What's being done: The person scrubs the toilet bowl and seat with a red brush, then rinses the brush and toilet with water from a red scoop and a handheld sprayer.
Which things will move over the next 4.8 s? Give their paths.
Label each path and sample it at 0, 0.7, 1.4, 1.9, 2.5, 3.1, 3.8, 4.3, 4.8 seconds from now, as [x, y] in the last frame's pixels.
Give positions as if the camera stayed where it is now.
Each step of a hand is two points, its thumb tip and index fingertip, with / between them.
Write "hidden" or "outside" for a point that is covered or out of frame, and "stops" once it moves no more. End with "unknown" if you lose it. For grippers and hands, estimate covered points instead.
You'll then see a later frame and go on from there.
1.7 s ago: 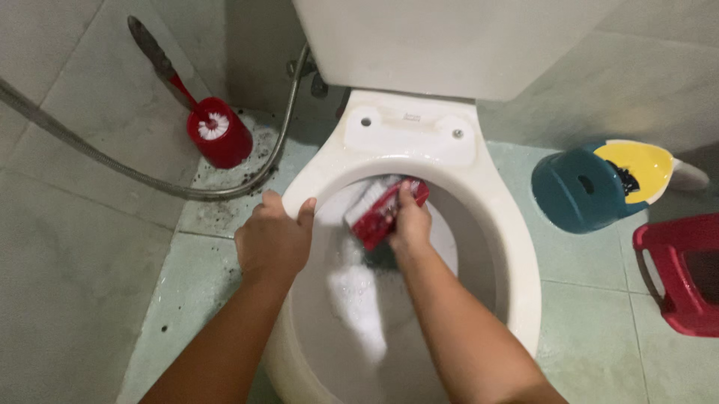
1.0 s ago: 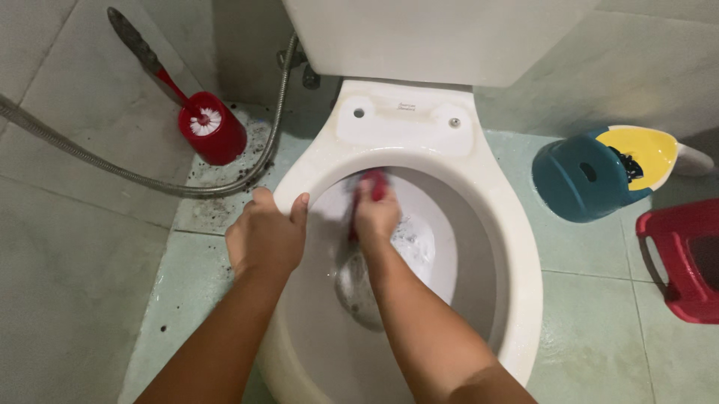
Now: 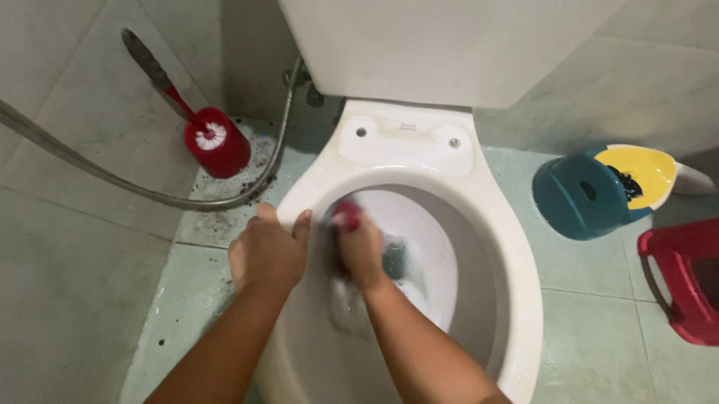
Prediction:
red hand scrub brush: [346, 230] [363, 261] [320, 270] [313, 324] [315, 329] [311, 303] [360, 228] [376, 372] [386, 306]
right hand: [341, 214]/[350, 219] [344, 256]/[348, 249] [311, 246]/[315, 250] [295, 297]/[302, 296] [299, 302]/[310, 307] [296, 264]/[300, 270] [360, 191]/[363, 198] [350, 375]/[348, 360] [364, 290]/[366, 281]

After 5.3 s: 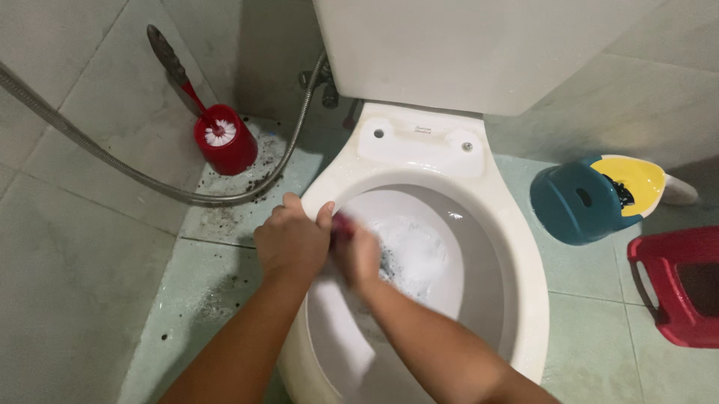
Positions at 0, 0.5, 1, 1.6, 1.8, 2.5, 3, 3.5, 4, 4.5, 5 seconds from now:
red hand scrub brush: [344, 236] [335, 242] [328, 263] [359, 219] [330, 264] [421, 272] [350, 366] [350, 371] [360, 375] [382, 387] [399, 385]
left hand: [329, 208]/[296, 215] [325, 207]/[292, 216] [328, 206]/[293, 215] [328, 204]/[293, 209] [330, 203]/[294, 210] [325, 206]/[291, 206] [295, 287]/[272, 268] [302, 291]/[263, 268] [305, 288]/[265, 268] [303, 287]/[262, 267] [306, 290]/[266, 271]
right hand: [340, 231]/[339, 226] [329, 241]/[326, 232] [331, 258]/[324, 251] [349, 212]/[348, 217] [325, 257]/[328, 250] [379, 261]/[379, 258] [315, 330]/[316, 321] [323, 339]/[329, 341] [327, 343]/[339, 345] [342, 367]/[356, 361] [358, 379]/[374, 362]

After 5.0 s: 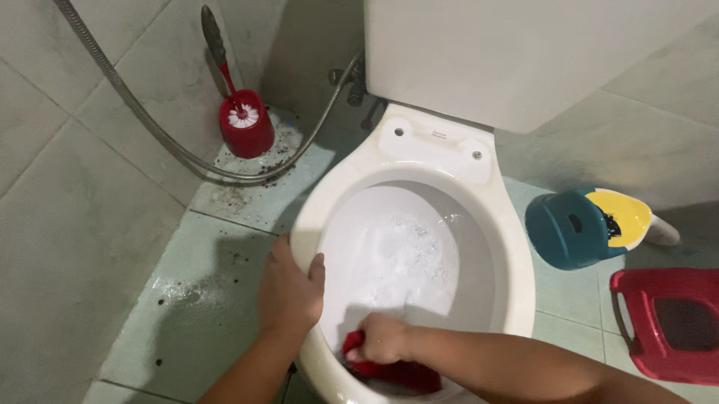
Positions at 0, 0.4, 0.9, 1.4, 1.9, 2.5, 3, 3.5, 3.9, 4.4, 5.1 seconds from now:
red hand scrub brush: [389, 366] [394, 358] [456, 285] [443, 302] [391, 357] [377, 314] [347, 249] [359, 242] [346, 235] [394, 206] [449, 262]
right hand: [351, 356]/[367, 345] [372, 353]/[384, 340] [412, 302]/[417, 300] [411, 317]/[413, 306] [365, 351]/[379, 338] [357, 297]/[358, 291] [345, 230]/[346, 239] [358, 228]/[359, 241] [347, 231]/[344, 231] [368, 229]/[373, 217] [409, 249]/[411, 251]

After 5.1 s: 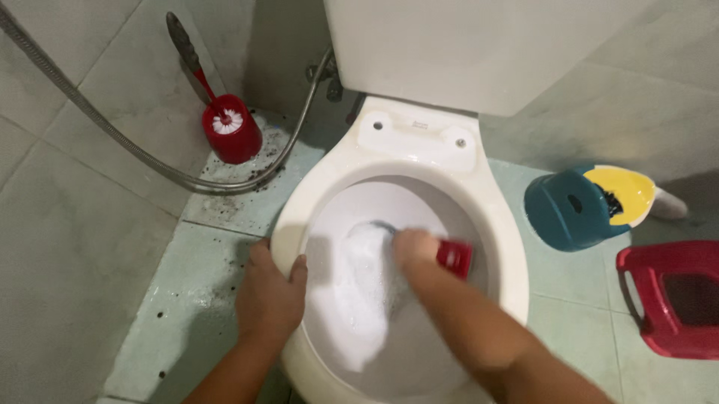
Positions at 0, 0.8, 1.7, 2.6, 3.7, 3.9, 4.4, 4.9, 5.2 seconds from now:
red hand scrub brush: [443, 255] [403, 281] [524, 150] [396, 192] [377, 212] [387, 207] [388, 226] [387, 291] [385, 213]
left hand: [303, 260]/[271, 251] [298, 270]/[273, 249] [468, 154]/[462, 129] [449, 130]/[436, 104] [449, 138]/[436, 105] stops
right hand: [401, 244]/[404, 246] [381, 261]/[387, 252] [529, 127]/[521, 126] [391, 171]/[385, 168] [369, 195]/[363, 198] [376, 201]/[374, 205] [385, 223]/[387, 224] [384, 269]/[382, 266] [385, 200]/[388, 204]

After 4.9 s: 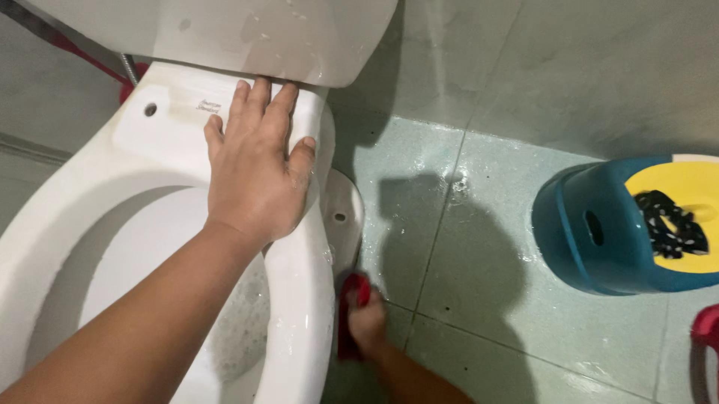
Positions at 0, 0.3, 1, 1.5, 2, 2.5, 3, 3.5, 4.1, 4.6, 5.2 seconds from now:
red hand scrub brush: [352, 314] [367, 212] [367, 219] [362, 268] [352, 337] [368, 238] [365, 244] [382, 233] [372, 261] [321, 360] [308, 304]
left hand: [308, 142]/[287, 82] [308, 146]/[287, 84] [304, 154]/[283, 94] [310, 155]/[291, 95] [320, 154]/[305, 92] [317, 154]/[302, 97] [315, 156]/[299, 99] [314, 157]/[300, 100] [317, 151]/[303, 95] [312, 178]/[295, 115] [251, 376]/[239, 292]
right hand: [351, 285]/[357, 279] [366, 196]/[377, 198] [366, 203]/[376, 211] [366, 248]/[370, 258] [352, 313]/[352, 314] [333, 253]/[336, 249] [335, 252]/[335, 245] [358, 240]/[359, 237] [365, 251]/[365, 250] [332, 328]/[328, 329] [306, 300]/[322, 287]

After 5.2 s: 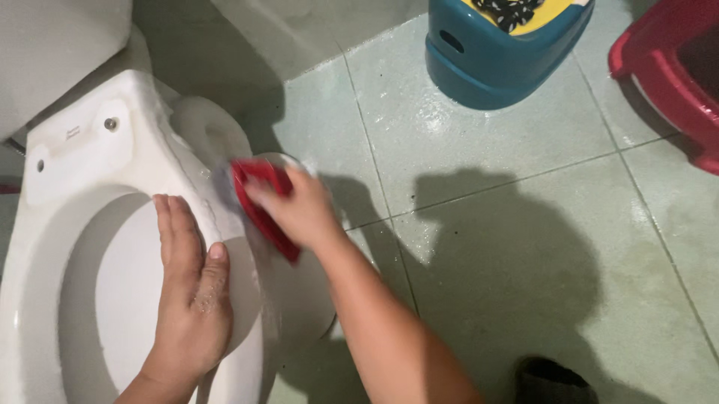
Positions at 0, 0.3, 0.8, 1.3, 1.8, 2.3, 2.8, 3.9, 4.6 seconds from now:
red hand scrub brush: [263, 205] [284, 308] [223, 159] [293, 340] [318, 281] [299, 320] [351, 303] [348, 266] [351, 308]
left hand: [217, 246]/[175, 199] [214, 245]/[173, 193] [214, 243]/[171, 183] [231, 246]/[189, 189] [231, 249]/[187, 193] [230, 253]/[185, 197] [232, 256]/[191, 198] [247, 259]/[204, 201] [237, 248]/[192, 191]
right hand: [255, 198]/[270, 190] [278, 293]/[286, 274] [216, 138]/[227, 141] [298, 306]/[291, 311] [324, 258]/[324, 263] [306, 293]/[309, 295] [346, 300]/[348, 292] [352, 242]/[348, 257] [363, 281]/[358, 310]

